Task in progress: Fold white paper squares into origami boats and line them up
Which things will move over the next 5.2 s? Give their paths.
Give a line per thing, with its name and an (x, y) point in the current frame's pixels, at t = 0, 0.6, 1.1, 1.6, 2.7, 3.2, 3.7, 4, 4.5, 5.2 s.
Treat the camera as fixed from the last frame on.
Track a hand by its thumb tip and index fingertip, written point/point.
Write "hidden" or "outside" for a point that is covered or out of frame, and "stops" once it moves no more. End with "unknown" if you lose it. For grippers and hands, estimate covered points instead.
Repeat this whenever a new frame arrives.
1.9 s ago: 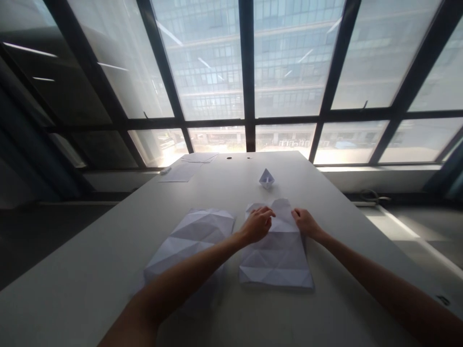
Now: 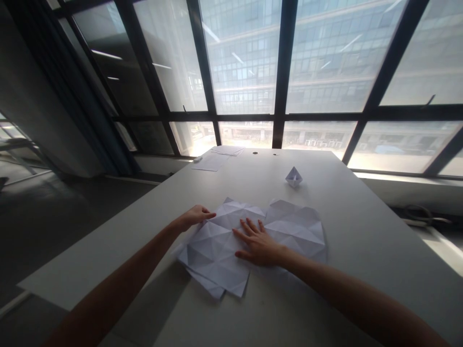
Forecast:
creased white paper sheet: (293, 234) (293, 234) (293, 234) (293, 234) (293, 234) (313, 256) (308, 258) (312, 255) stops
creased white paper sheet: (219, 247) (218, 243) (218, 241) (216, 242) (217, 246) (212, 240) stops
left hand: (218, 216)/(211, 222) (215, 219)/(210, 219) (217, 215)/(215, 206) (217, 216)/(217, 209) (256, 193)/(258, 190) (286, 204)/(291, 205) (293, 233)/(297, 219) (296, 238)/(302, 223) stops
right hand: (236, 256)/(233, 230) (239, 252)/(240, 228) (245, 249)/(239, 233) (250, 236)/(246, 224) (247, 250)/(242, 237) (279, 241)/(272, 237) (304, 239)/(300, 223) stops

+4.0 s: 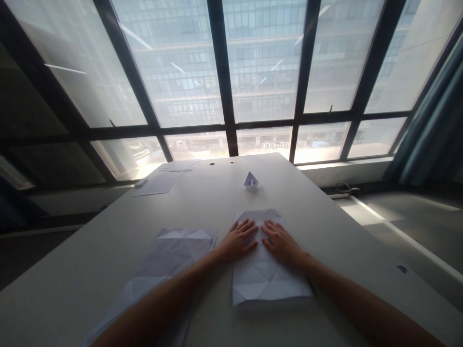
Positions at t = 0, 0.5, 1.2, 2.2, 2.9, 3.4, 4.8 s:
creased white paper sheet: (266, 258) (266, 259) (266, 257) (267, 255) (265, 251) (266, 249) (267, 246)
right hand: (265, 241)/(260, 226) (265, 242)/(260, 228) (264, 241)/(259, 228) (264, 241)/(259, 227) (264, 240)/(259, 227) (268, 232)/(263, 223) (270, 235)/(266, 223)

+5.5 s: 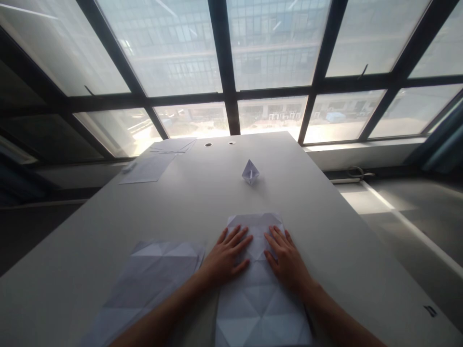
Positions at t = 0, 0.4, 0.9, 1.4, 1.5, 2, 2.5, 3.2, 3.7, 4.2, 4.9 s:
creased white paper sheet: (259, 277) (259, 276) (259, 276) (258, 277) (259, 276) (259, 277) (262, 276) (262, 278) (259, 254) (261, 258) (259, 260)
right hand: (268, 251)/(264, 234) (266, 252)/(263, 234) (267, 250)/(263, 234) (267, 251)/(263, 234) (267, 251)/(263, 234) (264, 257)/(263, 235) (265, 263)/(263, 239) (269, 277)/(265, 236) (275, 246)/(270, 247) (281, 234)/(281, 230) (261, 253)/(257, 232)

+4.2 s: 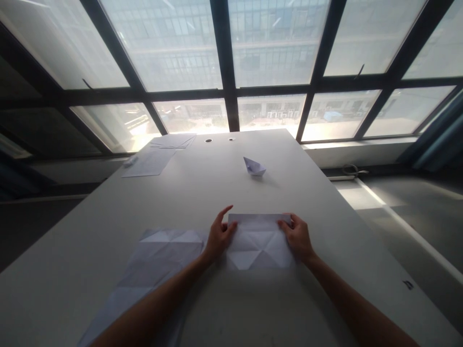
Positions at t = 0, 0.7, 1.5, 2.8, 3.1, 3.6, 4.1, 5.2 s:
left hand: (238, 222)/(233, 208) (255, 252)/(258, 226) unknown
right hand: (279, 220)/(279, 218) (260, 238)/(256, 220) (262, 239)/(261, 220) unknown

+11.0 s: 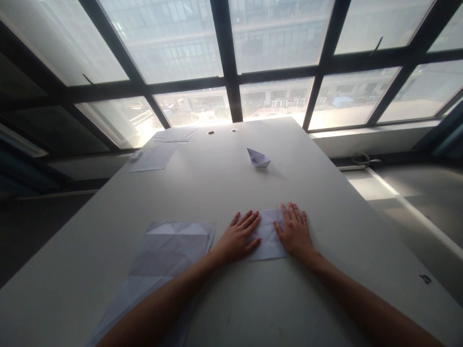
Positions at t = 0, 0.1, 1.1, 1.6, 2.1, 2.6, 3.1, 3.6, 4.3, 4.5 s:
right hand: (278, 221)/(282, 205) (279, 220)/(282, 203) (265, 239)/(256, 238) (276, 225)/(272, 210) (269, 231)/(268, 214) unknown

